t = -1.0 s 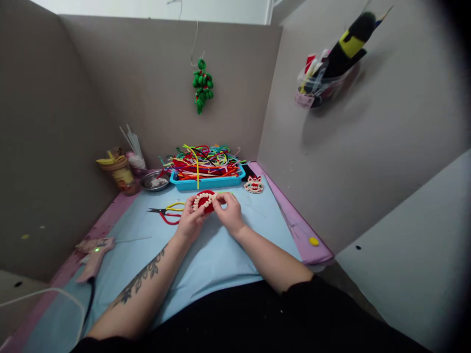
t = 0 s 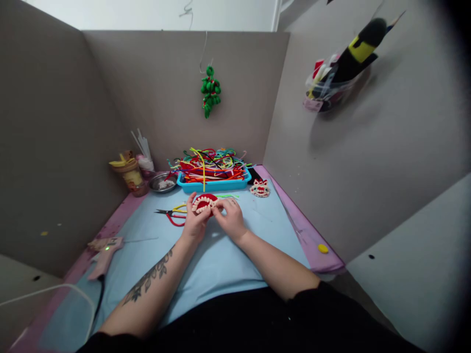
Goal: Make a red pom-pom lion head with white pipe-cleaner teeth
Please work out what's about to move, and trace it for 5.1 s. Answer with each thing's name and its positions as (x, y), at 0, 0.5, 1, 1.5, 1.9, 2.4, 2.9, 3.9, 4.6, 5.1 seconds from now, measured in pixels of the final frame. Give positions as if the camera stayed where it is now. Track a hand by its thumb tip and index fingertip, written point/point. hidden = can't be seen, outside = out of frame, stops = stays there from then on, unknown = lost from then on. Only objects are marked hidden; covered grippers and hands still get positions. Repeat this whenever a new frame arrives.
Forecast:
red pom-pom lion head with white pipe-cleaner teeth: (205, 205) (204, 205) (204, 204) (205, 205) (204, 204) (205, 204) (214, 201) stops
left hand: (209, 209)/(196, 195) (205, 203)/(198, 198) (203, 202)/(199, 200) (204, 203)/(199, 201) (205, 204)/(201, 200) (207, 206)/(200, 199) (208, 209)/(197, 198) (212, 212)/(211, 211) (203, 206)/(203, 207) (201, 204)/(197, 200)
right hand: (215, 208)/(215, 209) (223, 205)/(216, 201) (216, 209)/(212, 208) (218, 205)/(216, 206) (216, 206)/(217, 205) (218, 207)/(220, 201) (224, 202)/(226, 196) (223, 202)/(225, 197) (225, 201)/(226, 197) (226, 200)/(227, 195)

